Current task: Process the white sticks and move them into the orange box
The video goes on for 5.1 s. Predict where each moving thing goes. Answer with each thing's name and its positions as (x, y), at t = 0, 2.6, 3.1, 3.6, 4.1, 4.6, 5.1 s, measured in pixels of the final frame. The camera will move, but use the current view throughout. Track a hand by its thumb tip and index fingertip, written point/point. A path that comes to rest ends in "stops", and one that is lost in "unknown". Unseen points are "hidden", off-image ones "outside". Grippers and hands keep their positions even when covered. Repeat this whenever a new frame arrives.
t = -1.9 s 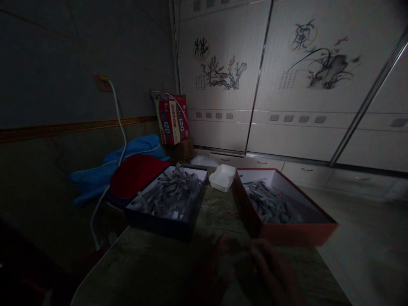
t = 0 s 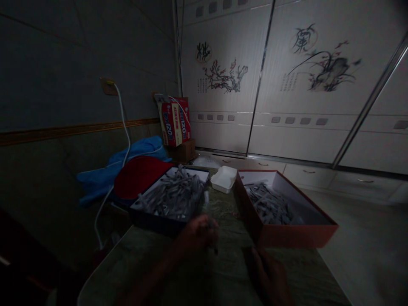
small bunch of white sticks: (211, 231) (225, 239) (225, 239) (226, 240) (227, 239) (223, 238) (224, 238)
right hand: (253, 251)/(247, 258) (248, 254)/(244, 263) (246, 255)/(243, 254) (248, 254)/(242, 253) (253, 250)/(250, 250) (260, 245)/(257, 253) unknown

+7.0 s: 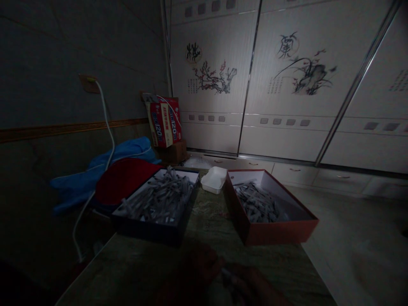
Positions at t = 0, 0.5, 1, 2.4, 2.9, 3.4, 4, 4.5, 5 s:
small bunch of white sticks: hidden hidden hidden hidden (172, 189) (221, 260) (223, 266) (220, 273) hidden
small dark scraping tool: (228, 277) hidden hidden (240, 248) (240, 249) (228, 255) (225, 263) (226, 264) (246, 257)
right hand: (233, 279)/(227, 277) (257, 263)/(251, 251) (246, 254)/(243, 245) (246, 249)/(242, 245) (245, 251)/(240, 248) (235, 260)/(228, 252) (225, 267)/(222, 274) (229, 279)/(222, 276) (264, 260)/(258, 262)

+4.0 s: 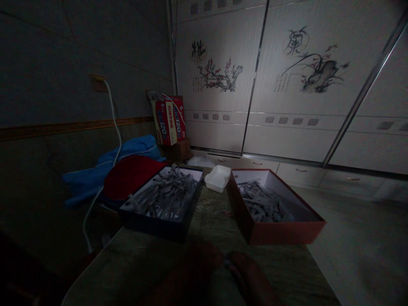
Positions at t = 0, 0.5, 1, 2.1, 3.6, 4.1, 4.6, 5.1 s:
small bunch of white sticks: (226, 263) (223, 269) hidden (221, 248) stops
small dark scraping tool: (228, 260) (229, 261) (249, 255) (235, 258) stops
right hand: (228, 264)/(225, 270) (232, 275)/(224, 272) (268, 259)/(261, 260) (235, 262)/(235, 269) (239, 264)/(234, 262) (237, 260)/(232, 258) (238, 258)/(232, 260) (239, 262)/(236, 255)

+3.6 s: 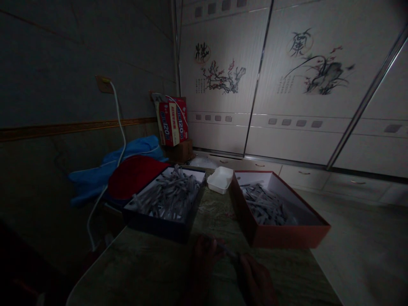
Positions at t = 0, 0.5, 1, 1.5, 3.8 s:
small dark scraping tool: (237, 260) (234, 258) (234, 260) (236, 260) (244, 254)
left hand: (217, 239)/(212, 239) (216, 240)/(211, 239) (215, 239)/(211, 238) (216, 239)/(211, 239) (223, 244)/(224, 246)
right hand: (241, 267)/(236, 264) (240, 263)/(234, 260) (241, 260)/(235, 263) (242, 264)/(238, 257) (247, 257)/(245, 260)

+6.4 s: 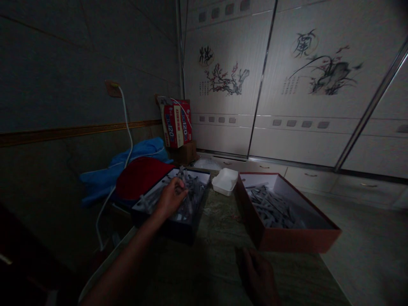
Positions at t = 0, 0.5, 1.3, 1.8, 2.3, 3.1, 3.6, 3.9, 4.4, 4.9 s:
small bunch of white sticks: (185, 194) (233, 256) (235, 257) (224, 247) stops
small dark scraping tool: (240, 254) (245, 253) (246, 255) (241, 260) (239, 264) (241, 262) stops
left hand: (186, 191)/(184, 189) (233, 247)/(234, 241) (230, 248)/(232, 251) unknown
right hand: (243, 250)/(239, 262) (251, 249)/(243, 250) (248, 259)/(247, 252) (244, 257)/(243, 273) (241, 266)/(239, 264) (243, 263)/(240, 264) (245, 262)/(242, 273) (244, 262)/(240, 266) (245, 262)/(240, 268) (244, 263)/(240, 263)

